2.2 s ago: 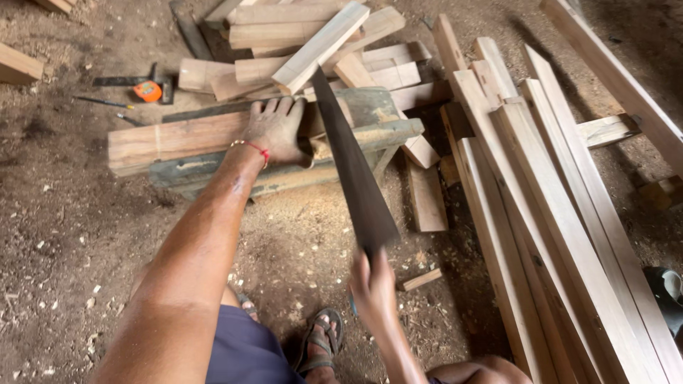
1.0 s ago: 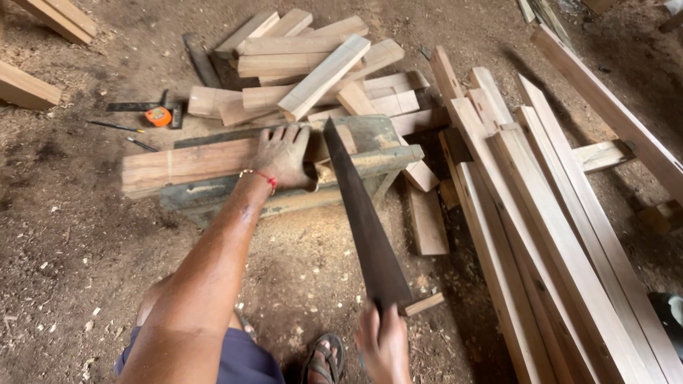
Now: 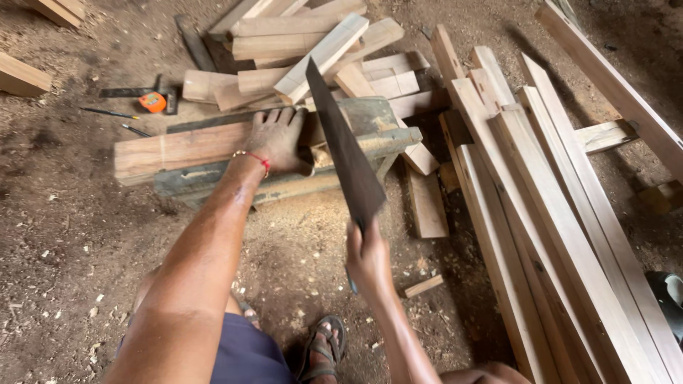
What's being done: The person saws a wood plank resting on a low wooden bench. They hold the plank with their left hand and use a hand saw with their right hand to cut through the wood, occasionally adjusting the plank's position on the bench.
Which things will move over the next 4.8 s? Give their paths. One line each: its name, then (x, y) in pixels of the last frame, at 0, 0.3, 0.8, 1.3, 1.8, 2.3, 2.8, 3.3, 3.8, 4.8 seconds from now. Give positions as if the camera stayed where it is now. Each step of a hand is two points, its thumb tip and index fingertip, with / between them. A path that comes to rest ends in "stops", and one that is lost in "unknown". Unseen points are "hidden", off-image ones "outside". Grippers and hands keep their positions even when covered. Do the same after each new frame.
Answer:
hand saw with blue handle: (350, 165) (372, 232) (369, 226) (346, 148) (374, 243) (357, 198) (338, 143) (359, 192) (375, 245) (344, 150)
right hand: (356, 229)/(358, 224) (374, 307)/(374, 308) (370, 300)/(365, 307) (350, 213)/(352, 208) (379, 315)/(372, 321) (362, 267)/(358, 269) (344, 210)/(347, 206) (367, 259)/(363, 255) (377, 316)/(376, 315) (350, 215)/(351, 210)

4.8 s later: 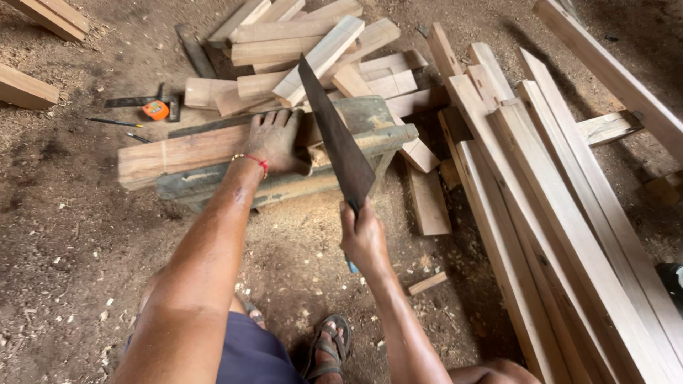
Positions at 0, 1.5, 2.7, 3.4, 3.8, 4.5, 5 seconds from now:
hand saw with blue handle: (341, 151) (395, 245) (391, 241) (380, 234) (369, 244) (375, 250) (356, 201)
left hand: (310, 178)/(295, 110) (313, 148)/(295, 110) (310, 146)/(307, 121) (315, 151)/(290, 113) (311, 178)/(288, 111) stops
right hand: (350, 215)/(352, 211) (387, 303)/(380, 311) (385, 299)/(377, 294) (387, 298)/(377, 303) (379, 310)/(371, 320) (380, 311)/(373, 324) (362, 264)/(356, 271)

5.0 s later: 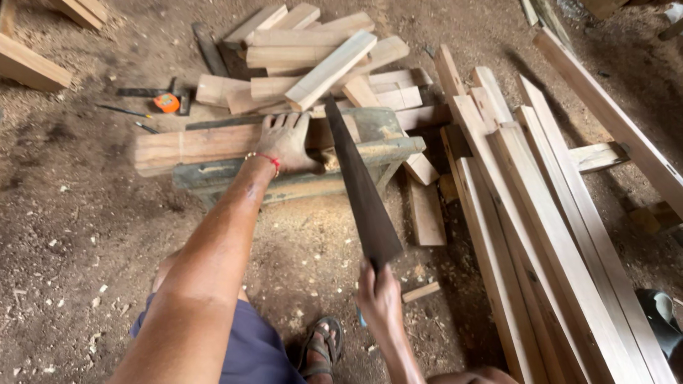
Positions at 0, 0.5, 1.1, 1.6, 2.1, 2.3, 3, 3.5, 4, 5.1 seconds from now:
hand saw with blue handle: (366, 205) (352, 161) (379, 260) (396, 255) (394, 245) (393, 246) (391, 245) (393, 247) (382, 208) (363, 195)
wood plank with pencil marks: (244, 142) (243, 142) (245, 142) (250, 138) (247, 150) (248, 154) (249, 149) (254, 142) (256, 148) (258, 147)
left hand: (324, 176)/(306, 115) (323, 176)/(303, 116) (325, 176)/(307, 113) (321, 143)/(308, 108) (328, 156)/(312, 127) (327, 164)/(317, 134) (328, 148)/(323, 122) (334, 152)/(322, 111) (329, 186)/(320, 118) (328, 185)/(319, 118)
right hand: (368, 266)/(360, 273) (357, 222)/(354, 223) (384, 328)/(373, 333) (388, 314)/(379, 319) (389, 303)/(378, 306) (386, 302)/(378, 301) (385, 301)/(376, 300) (386, 304)/(375, 307) (384, 276)/(379, 272) (374, 261)/(359, 266)

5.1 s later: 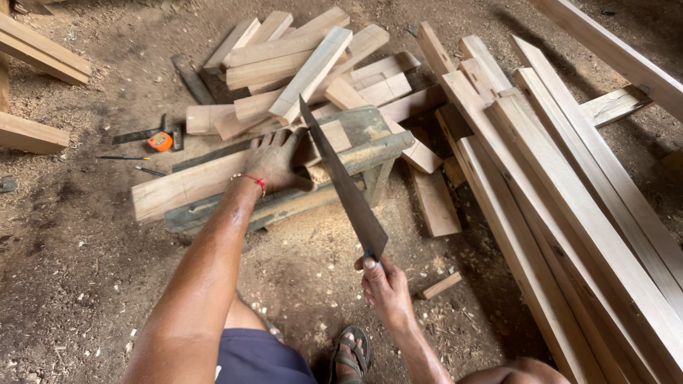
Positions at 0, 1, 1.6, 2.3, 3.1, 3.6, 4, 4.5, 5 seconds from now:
hand saw with blue handle: (350, 199) (331, 166) (336, 173) (355, 214) (368, 228) (356, 209) (333, 157) (368, 234) (332, 151)
right hand: (371, 264)/(359, 271) (346, 223)/(340, 237) (351, 233)/(344, 246) (373, 288)/(372, 291) (385, 302)/(384, 291) (374, 284)/(372, 273) (345, 215)/(348, 209) (386, 310)/(382, 296) (343, 209)/(345, 203)

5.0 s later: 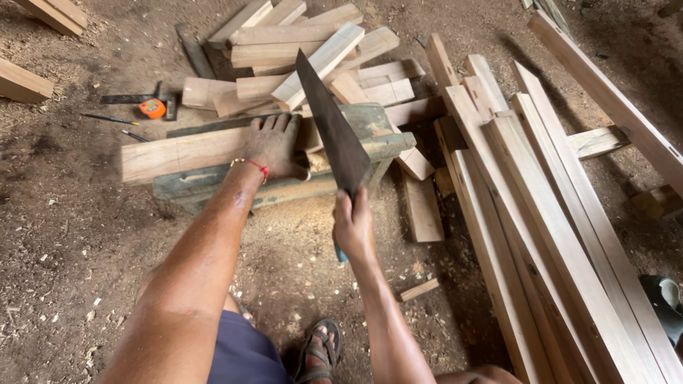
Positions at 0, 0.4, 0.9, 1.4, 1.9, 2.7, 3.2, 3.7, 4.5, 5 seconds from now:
hand saw with blue handle: (338, 141) (372, 241) (352, 189) (337, 144) (372, 248) (374, 244) (341, 150) (345, 176) (340, 148) (371, 246)
right hand: (342, 199)/(344, 195) (381, 320)/(379, 310) (352, 261)/(351, 252) (340, 201)/(342, 197) (375, 325)/(371, 316) (375, 314)/(368, 319) (344, 211)/(345, 209) (352, 241)/(353, 237) (343, 204)/(346, 198) (375, 319)/(371, 322)

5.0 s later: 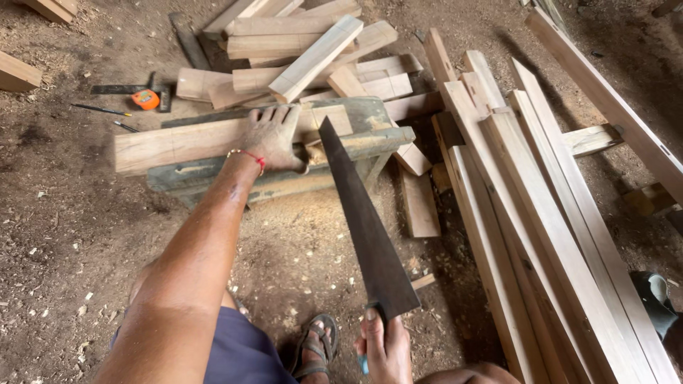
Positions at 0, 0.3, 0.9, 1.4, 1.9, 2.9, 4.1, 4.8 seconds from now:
hand saw with blue handle: (370, 241) (361, 203) (371, 241) (357, 201) (337, 135) (366, 235) (359, 189) (359, 196)
right hand: (374, 313)/(369, 316) (364, 269)/(361, 275) (374, 316)/(371, 320) (359, 272)/(354, 273) (339, 190)/(343, 185) (366, 305)/(359, 309) (367, 252)/(361, 261) (364, 259)/(356, 273)

